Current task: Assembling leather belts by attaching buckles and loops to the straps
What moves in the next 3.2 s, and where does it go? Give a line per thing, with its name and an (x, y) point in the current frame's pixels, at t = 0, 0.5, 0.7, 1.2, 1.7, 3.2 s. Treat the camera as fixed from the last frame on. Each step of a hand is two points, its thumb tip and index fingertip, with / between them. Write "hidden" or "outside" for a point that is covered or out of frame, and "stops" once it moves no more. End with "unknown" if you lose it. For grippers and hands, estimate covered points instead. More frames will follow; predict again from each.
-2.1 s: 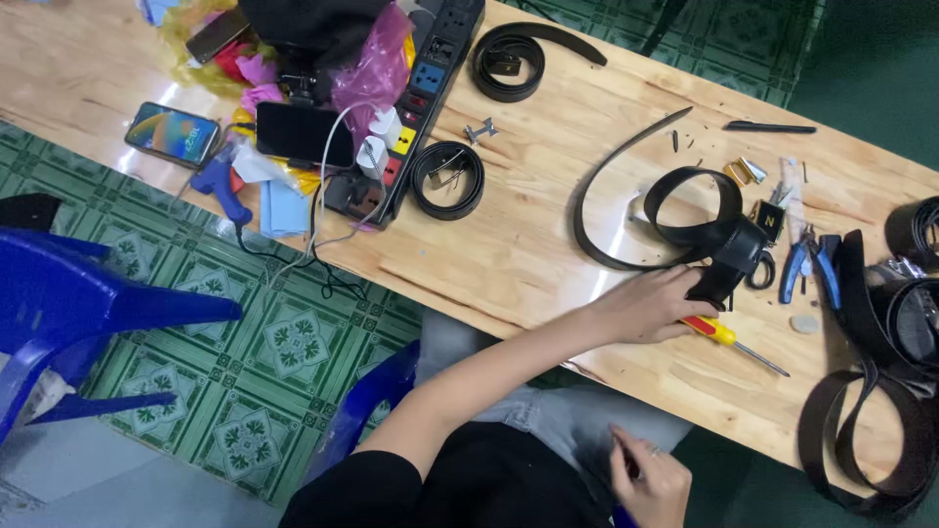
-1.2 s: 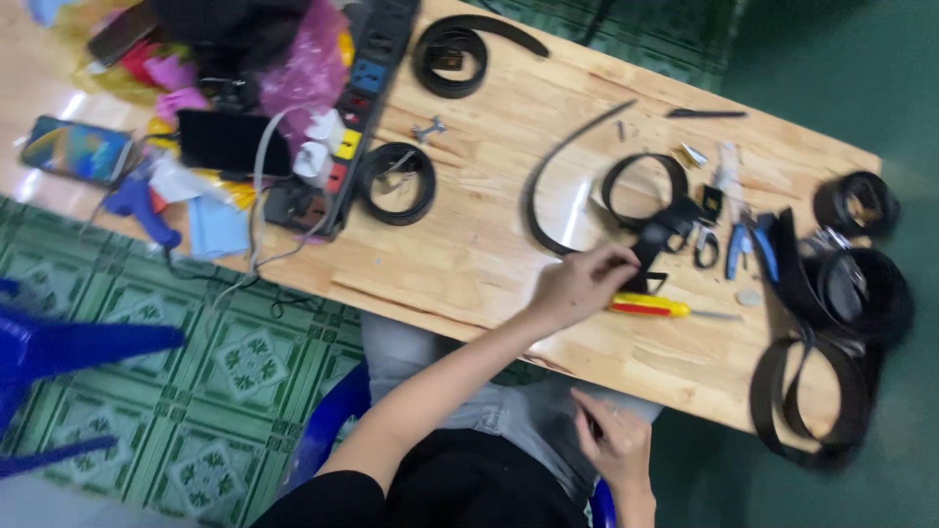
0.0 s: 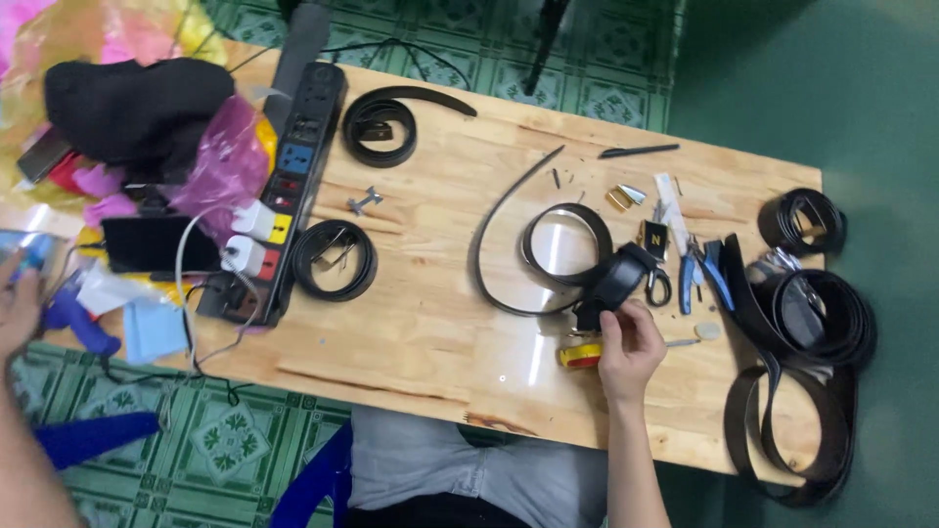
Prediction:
black leather belt strap: (565, 257) (566, 240) (570, 238) (582, 235) (573, 221) (564, 230)
belt buckle with black leather tab: (593, 309) (601, 258) (594, 263) (588, 264) (544, 238) (536, 239)
right hand: (606, 311)/(611, 305) (615, 238)/(618, 229) (608, 247)/(609, 238) (598, 249)/(602, 232) (605, 253)/(610, 268) (719, 248)/(719, 240)

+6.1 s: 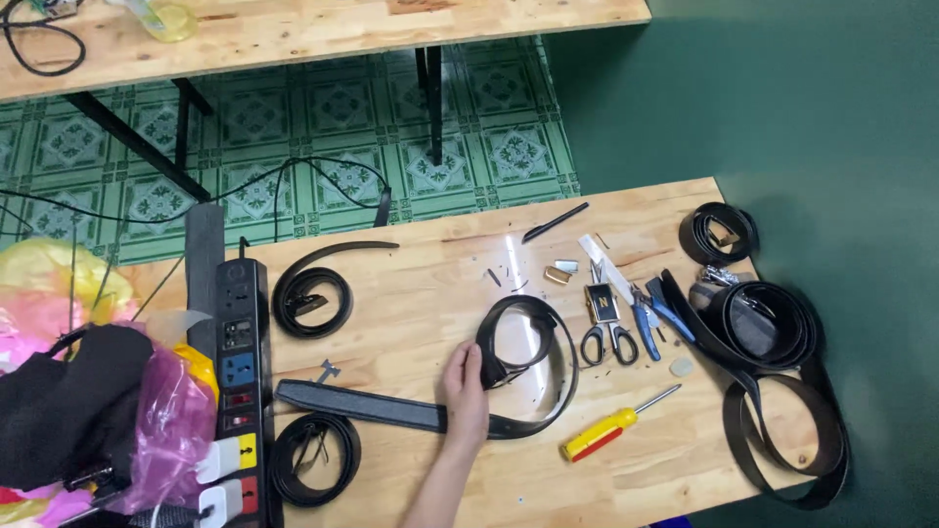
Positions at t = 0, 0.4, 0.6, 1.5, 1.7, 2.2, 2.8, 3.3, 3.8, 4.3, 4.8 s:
black leather belt strap: (516, 352) (512, 354) (512, 354) (529, 357) (527, 362) (517, 366) (523, 365) (534, 369) (538, 372) (534, 368) (522, 364)
belt buckle with black leather tab: (497, 374) (494, 376) (494, 375) (509, 378) (509, 383) (532, 388) (556, 398) (559, 406) (561, 410) (566, 406) (583, 384)
left hand: (473, 349)/(482, 343) (469, 349)/(480, 344) (470, 346)/(478, 341) (492, 353)/(497, 351) (496, 362)/(499, 357) (505, 369)/(502, 362) (502, 365)/(506, 361) (505, 362)/(516, 365) (507, 369)/(517, 373) (508, 372)/(516, 374) (496, 363)/(504, 349)

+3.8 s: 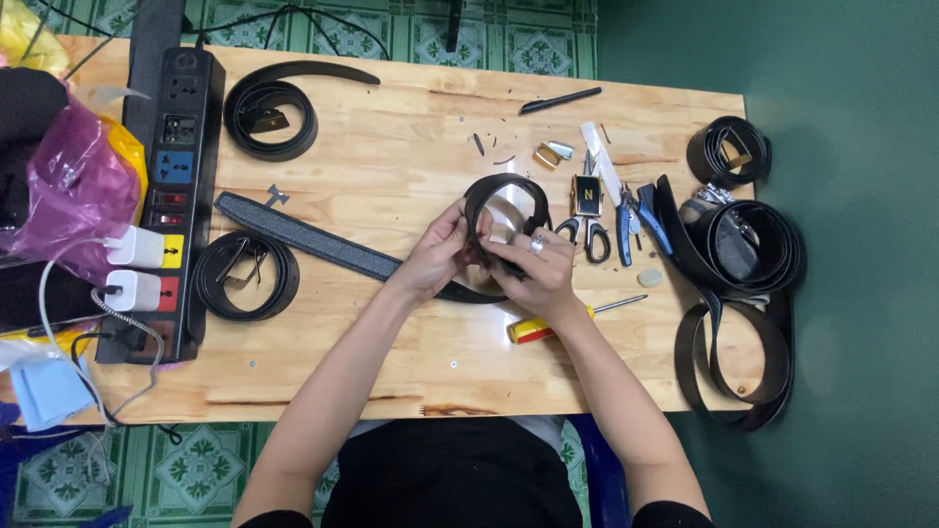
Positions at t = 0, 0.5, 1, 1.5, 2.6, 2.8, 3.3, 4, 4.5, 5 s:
belt buckle with black leather tab: (512, 258) (519, 258) (543, 238) (526, 243) (511, 252) (520, 247) (546, 238) (537, 252) (525, 258) (536, 235)
left hand: (467, 217)/(477, 226) (467, 221)/(476, 228) (456, 204)/(467, 193) (479, 227)/(494, 210) (486, 230)/(482, 225) (481, 222)/(471, 211) (484, 223)/(475, 213) (486, 231)/(471, 212) (490, 237)/(482, 214) (480, 231)/(467, 203)
right hand: (486, 255)/(484, 250) (497, 247)/(493, 248) (521, 220)/(522, 217) (503, 230)/(506, 224) (497, 238)/(490, 236) (507, 231)/(503, 229) (526, 215)/(525, 216) (514, 238)/(511, 240) (500, 248)/(505, 249) (527, 227)/(537, 214)

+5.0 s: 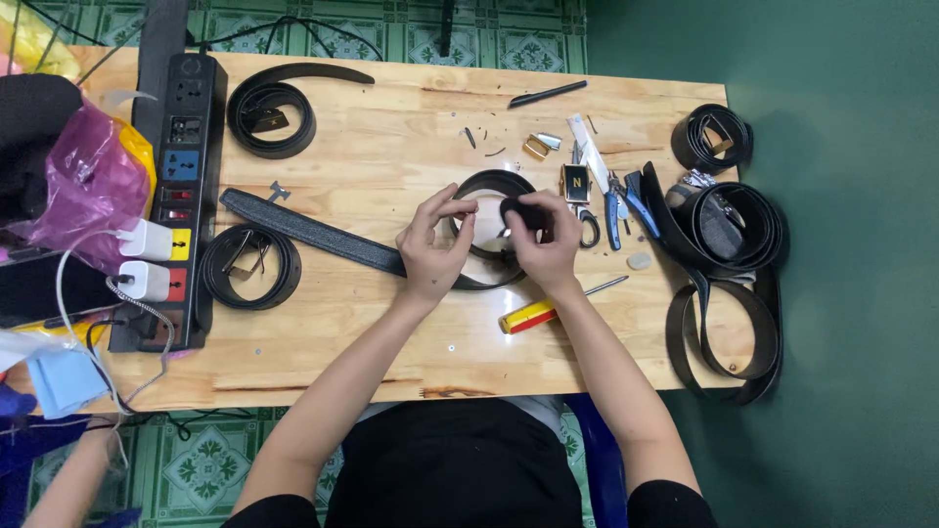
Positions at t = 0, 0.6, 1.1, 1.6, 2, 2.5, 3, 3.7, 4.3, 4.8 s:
black leather belt strap: (490, 217) (490, 217) (490, 217) (490, 217) (490, 217) (482, 223) (473, 227) (473, 216) (473, 213) (478, 207)
belt buckle with black leather tab: (522, 214) (576, 197) (536, 221) (532, 220) (538, 200) (550, 174) (518, 188) (501, 217) (492, 232) (495, 233)
left hand: (469, 212)/(455, 184) (553, 264)/(551, 253) (641, 238)/(681, 216) (636, 221)/(652, 202) (531, 220)/(539, 216) (446, 189)/(448, 182) (451, 205)/(444, 172) (471, 220)/(449, 178) (465, 213)/(436, 146) (483, 230)/(457, 169)
right hand: (514, 208)/(522, 194) (574, 181)/(573, 178) (526, 204)/(521, 203) (523, 205)/(525, 196) (515, 205)/(559, 165) (553, 184)/(597, 152) (518, 199)/(521, 179) (503, 241)/(491, 185) (488, 235)/(485, 217) (486, 228)/(481, 203)

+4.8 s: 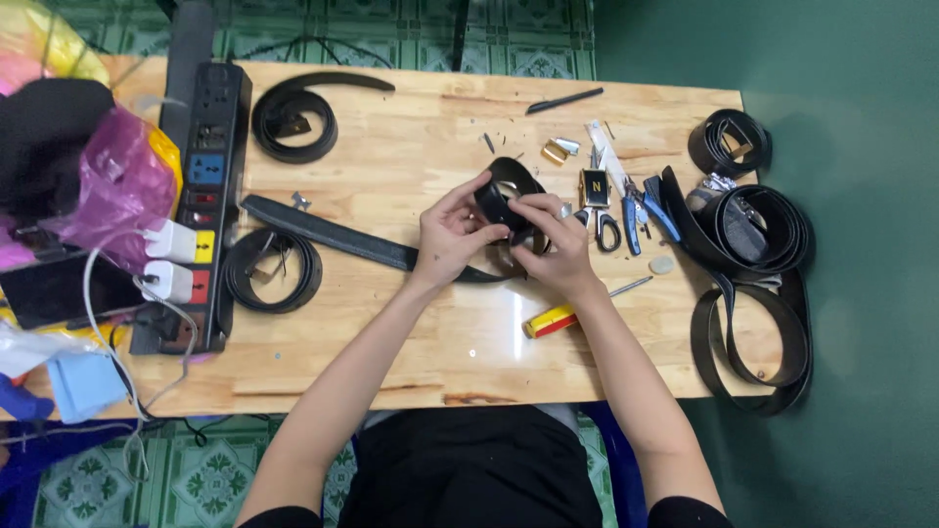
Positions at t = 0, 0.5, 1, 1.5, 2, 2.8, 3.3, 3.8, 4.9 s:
left hand: (510, 232)/(484, 172) (505, 223)/(480, 179) (500, 218)/(474, 164) (479, 228)/(481, 166) (457, 195)/(486, 198) (498, 222)/(492, 176) (505, 224)/(489, 178) (507, 226)/(489, 180) (479, 208)/(484, 172)
right hand: (514, 230)/(511, 203) (506, 240)/(515, 197) (494, 249)/(505, 204) (502, 241)/(506, 211) (503, 236)/(510, 203) (499, 244)/(510, 200) (502, 250)/(526, 181) (498, 252)/(526, 177) (508, 238)/(517, 192)

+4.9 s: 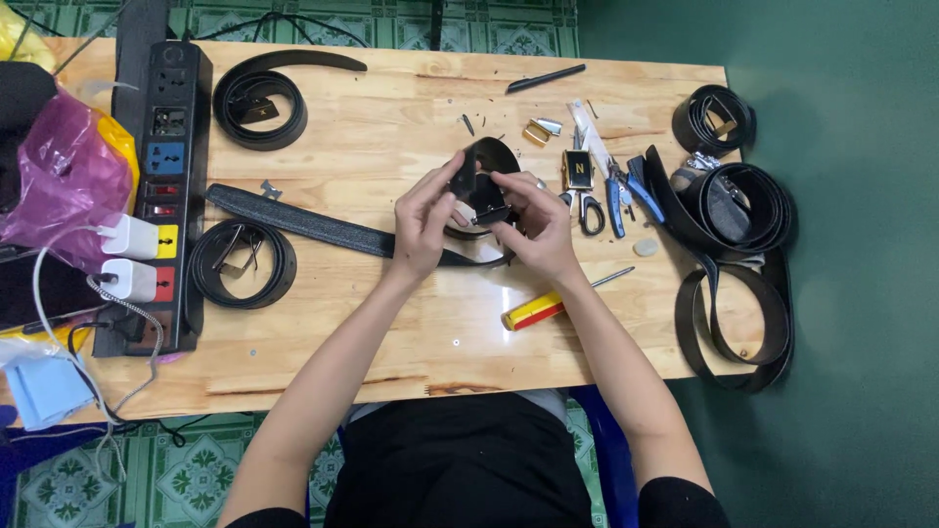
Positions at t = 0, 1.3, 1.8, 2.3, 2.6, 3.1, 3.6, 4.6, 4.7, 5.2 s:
left hand: (456, 190)/(460, 152) (459, 187)/(473, 167) (478, 198)/(448, 140) (463, 186)/(457, 152) (470, 193)/(453, 151) (479, 195)/(477, 174) (476, 193)/(470, 167) (477, 197)/(468, 167) (477, 197)/(468, 168) (482, 208)/(466, 162)
right hand: (488, 222)/(496, 173) (501, 200)/(507, 182) (510, 198)/(506, 180) (508, 194)/(505, 180) (502, 195)/(500, 179) (506, 197)/(507, 172) (491, 213)/(504, 173) (501, 208)/(503, 180) stops

